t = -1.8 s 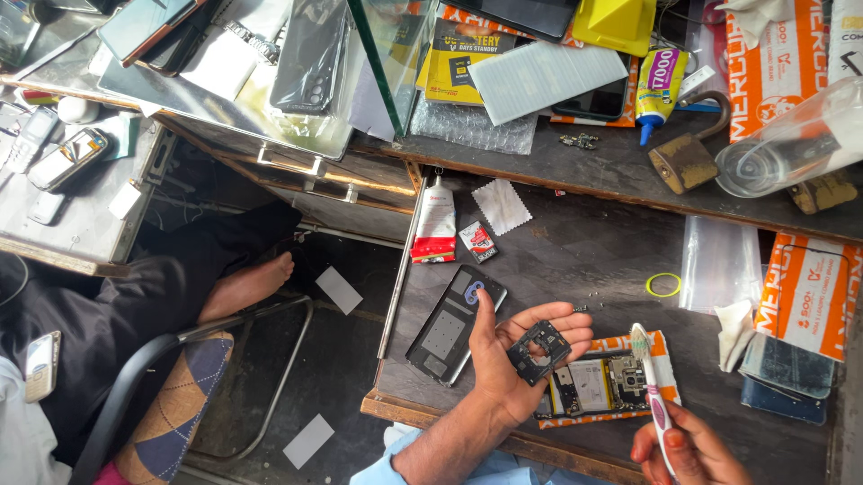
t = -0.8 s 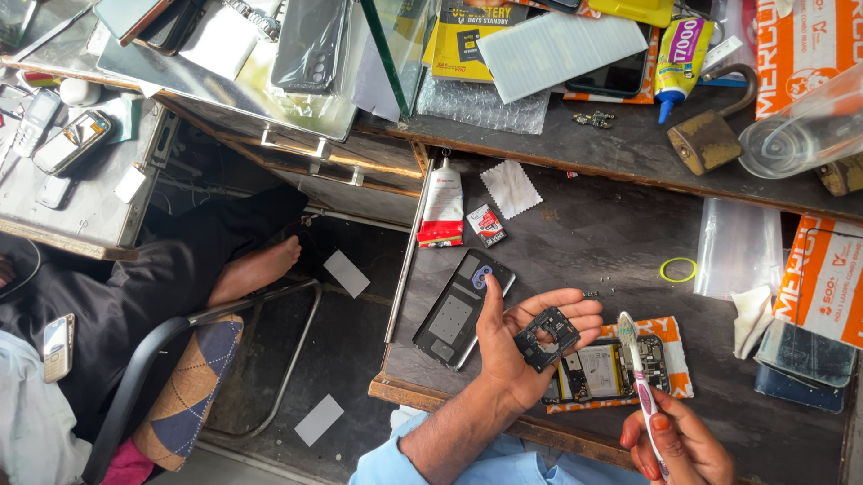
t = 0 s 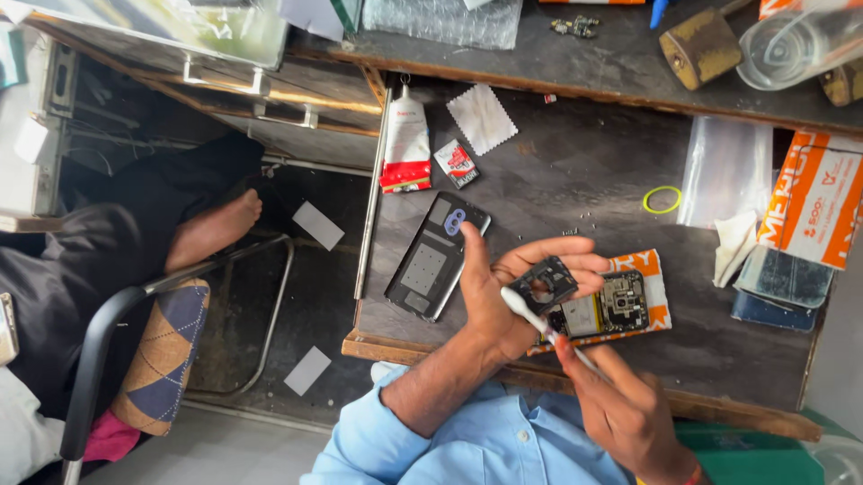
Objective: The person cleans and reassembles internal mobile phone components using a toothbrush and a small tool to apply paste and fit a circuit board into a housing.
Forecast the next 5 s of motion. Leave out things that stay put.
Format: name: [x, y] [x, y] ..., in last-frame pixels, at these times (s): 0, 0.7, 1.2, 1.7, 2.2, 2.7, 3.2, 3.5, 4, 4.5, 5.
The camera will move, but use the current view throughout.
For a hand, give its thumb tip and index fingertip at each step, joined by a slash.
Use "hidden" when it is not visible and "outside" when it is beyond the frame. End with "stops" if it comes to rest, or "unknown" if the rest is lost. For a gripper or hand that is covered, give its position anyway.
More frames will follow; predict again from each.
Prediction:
white and purple toothbrush: [556, 339] [565, 335] [563, 345] [589, 345] [606, 315] [649, 334] [619, 301] [564, 335] [578, 336] [580, 319] [562, 341]
black plastic motherboard cover with camera cutout: [543, 286] [546, 283] [541, 280] [536, 280] [537, 281] [522, 276] [576, 293] [534, 284] [537, 285] [532, 289] [535, 298]
left hand: [459, 227]/[584, 245] [452, 216]/[589, 239] [451, 213]/[586, 233] [453, 208]/[590, 228] [460, 210]/[593, 237] [442, 213]/[555, 220] [507, 233]/[565, 214] [476, 223]/[573, 213] [493, 217]/[592, 226] [477, 214]/[603, 239] [468, 218]/[608, 250]
right hand: [585, 384]/[566, 350] [590, 374]/[578, 339] [588, 380]/[572, 345] [607, 372]/[594, 340] [621, 351]/[615, 320] [629, 363]/[642, 335] [573, 308]/[595, 299] [562, 347]/[580, 306] [585, 373]/[583, 334] [598, 359]/[586, 323] [599, 364]/[579, 333]

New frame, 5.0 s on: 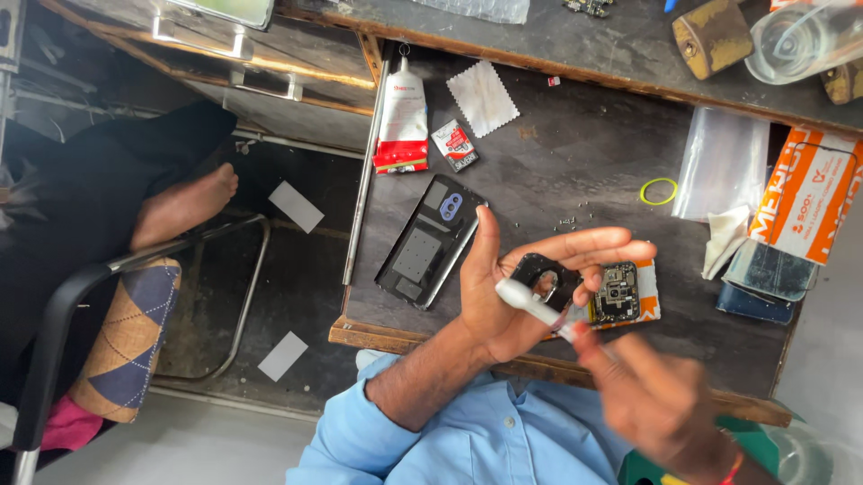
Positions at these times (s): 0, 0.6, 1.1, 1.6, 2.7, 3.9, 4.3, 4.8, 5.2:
white and purple toothbrush: [566, 327] [562, 333] [725, 319] [710, 288] stops
black plastic motherboard cover with camera cutout: [543, 284] [550, 281] [496, 272] [484, 297] [487, 270] [569, 333] [610, 343] [678, 330] [675, 327]
opened smartphone with exposed battery and board: [593, 296] [593, 296] [593, 296] [593, 296] [593, 296] [593, 296] [604, 289] [577, 293] [565, 302]
flat orange and white Mercury packet: [597, 290] [597, 290] [597, 290] [597, 290] [597, 290] [597, 290] [597, 290] [593, 283] [577, 292]
small black speaker module: hidden hidden [558, 301] [558, 301] [557, 297] [624, 348] [667, 359] [724, 350] [718, 346]
left hand: [473, 198]/[622, 234] [483, 189]/[626, 229] [470, 221]/[524, 204] [479, 291]/[479, 260] [512, 276]/[504, 258] [584, 339]/[590, 299] [613, 334]/[613, 276] [560, 328]/[594, 260] [534, 320]/[585, 268]
right hand: [603, 350]/[585, 320] [607, 367]/[594, 336] [720, 347]/[733, 332] [721, 325]/[746, 311] [555, 340]/[546, 293] [597, 366]/[600, 328] [638, 360]/[649, 339] [696, 347]/[715, 338] [689, 345]/[694, 312]

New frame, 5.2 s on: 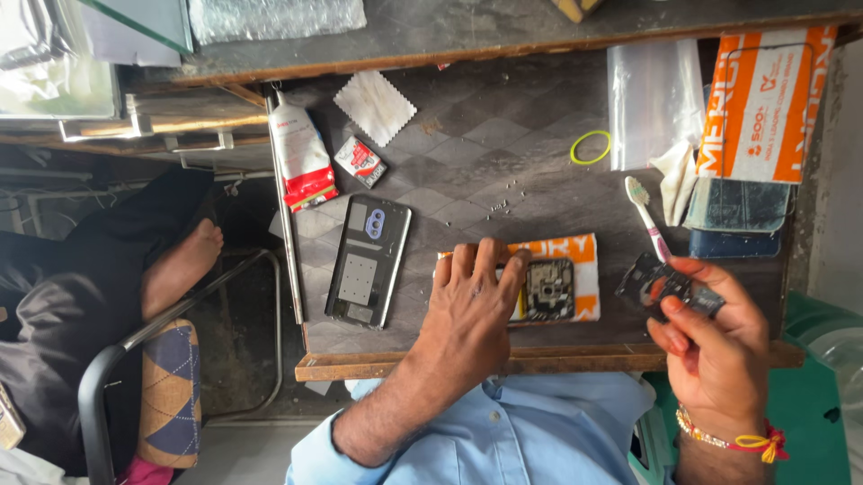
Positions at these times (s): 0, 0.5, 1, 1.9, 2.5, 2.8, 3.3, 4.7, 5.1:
black plastic motherboard cover with camera cutout: [653, 287] [624, 301] [618, 308] [491, 279] [541, 293] [524, 323] hidden hidden [592, 270]
opened smartphone with exposed battery and board: [515, 290] [506, 307] [435, 341] [385, 337] [427, 323] [442, 327] [459, 311] [473, 278] [480, 275]
flat orange and white Mercury packet: [522, 279] [507, 287] [506, 295] [470, 281] [488, 273] stops
small black speaker module: [704, 300] [684, 301] [670, 297] [612, 293] [573, 290] hidden hidden hidden [647, 267]
left hand: [485, 317]/[521, 253] [507, 320]/[508, 275] [425, 348]/[380, 280] [356, 348]/[297, 304] [411, 330]/[353, 279] [425, 330]/[372, 274] [453, 312]/[400, 259] [471, 302]/[419, 223] [475, 312]/[425, 232]
right hand: [670, 305]/[672, 266] [650, 303]/[637, 271] [628, 302]/[617, 280] [491, 330]/[488, 278] [527, 294]/[528, 258] [518, 326]/[498, 287] [515, 250]/[454, 213] [597, 243]/[527, 204] [599, 272]/[590, 244]

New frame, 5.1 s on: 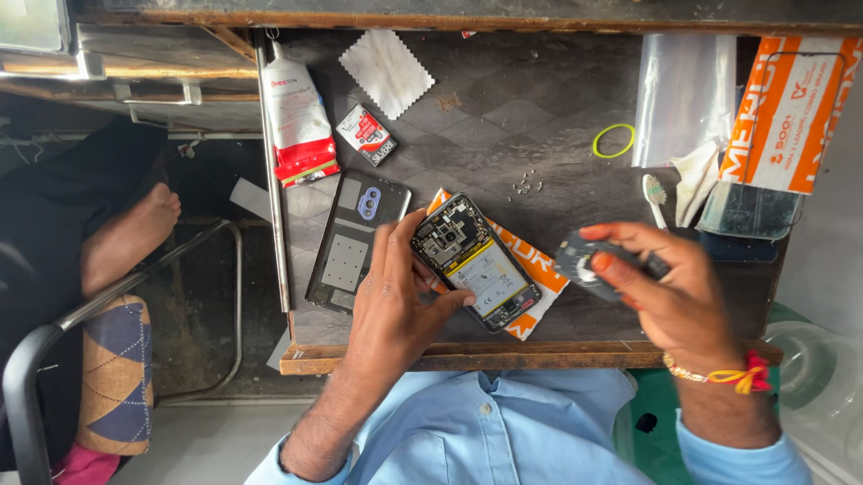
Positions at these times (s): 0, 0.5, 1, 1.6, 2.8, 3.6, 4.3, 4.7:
black plastic motherboard cover with camera cutout: [589, 264] [538, 269] [501, 293] [446, 257] [471, 273] [463, 257] [433, 249] [422, 245]
opened smartphone with exposed battery and board: [475, 263] [489, 270] [478, 273] [488, 275] stops
small black speaker module: [653, 265] [588, 274] [564, 287] [577, 269] [549, 261] [545, 253] stops
left hand: [470, 302]/[422, 214] [482, 305]/[428, 228] [476, 337]/[463, 257] [450, 296]/[404, 249] [429, 278]/[441, 272] [457, 301]/[424, 248] [441, 291]/[395, 251] [435, 288]/[384, 248]
right hand: [598, 266]/[588, 238] [543, 281]/[543, 231] [527, 296]/[517, 264] [543, 268]/[533, 246] [503, 269]/[501, 239] [511, 248]/[501, 232] [517, 241]/[504, 227] [512, 259]/[494, 247]

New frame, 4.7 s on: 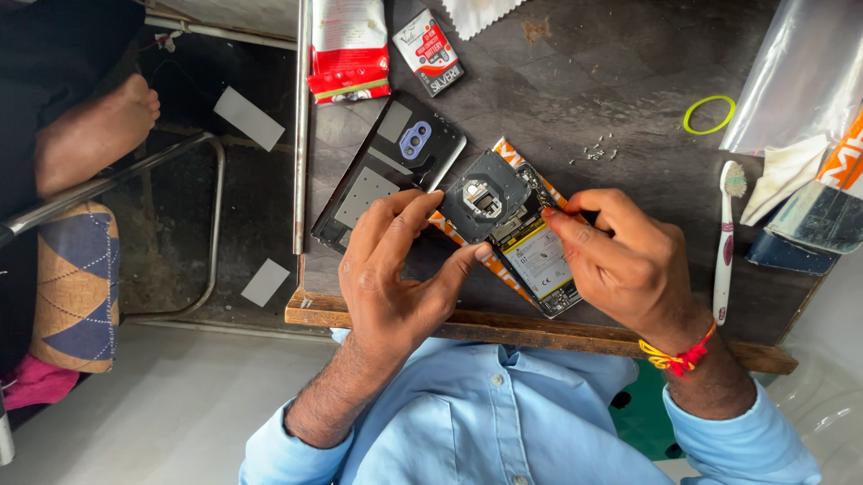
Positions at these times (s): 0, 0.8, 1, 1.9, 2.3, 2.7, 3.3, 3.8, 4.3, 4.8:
small black speaker module: [614, 222] [607, 221] [607, 237] hidden hidden hidden hidden [581, 249] [587, 249] [593, 250]
right hand: [567, 229]/[553, 213] [587, 227]/[546, 215] [590, 243]/[543, 229] [552, 255]/[517, 233] [551, 266]/[509, 242] [551, 265]/[506, 238] [567, 265]/[518, 236] [573, 260]/[525, 231] [548, 269]/[505, 243] [581, 256]/[539, 223]

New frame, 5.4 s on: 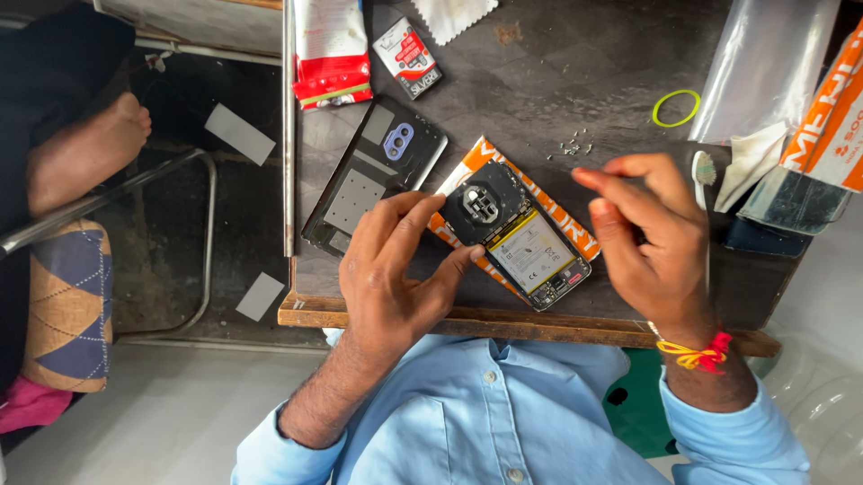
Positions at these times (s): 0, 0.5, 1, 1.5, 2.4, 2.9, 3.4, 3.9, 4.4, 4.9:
left hand: [476, 252]/[440, 197] [475, 254]/[450, 197] [471, 252]/[449, 202] [468, 258]/[447, 214] [463, 262]/[440, 209] [461, 260]/[445, 210] stops
right hand: [597, 199]/[586, 172] [518, 217]/[519, 182] [503, 226]/[511, 179] [503, 232]/[510, 187] [501, 233]/[512, 181] [502, 233]/[510, 180] [503, 232]/[509, 182] [503, 235]/[505, 181] [503, 251]/[511, 183] [532, 238]/[553, 172]

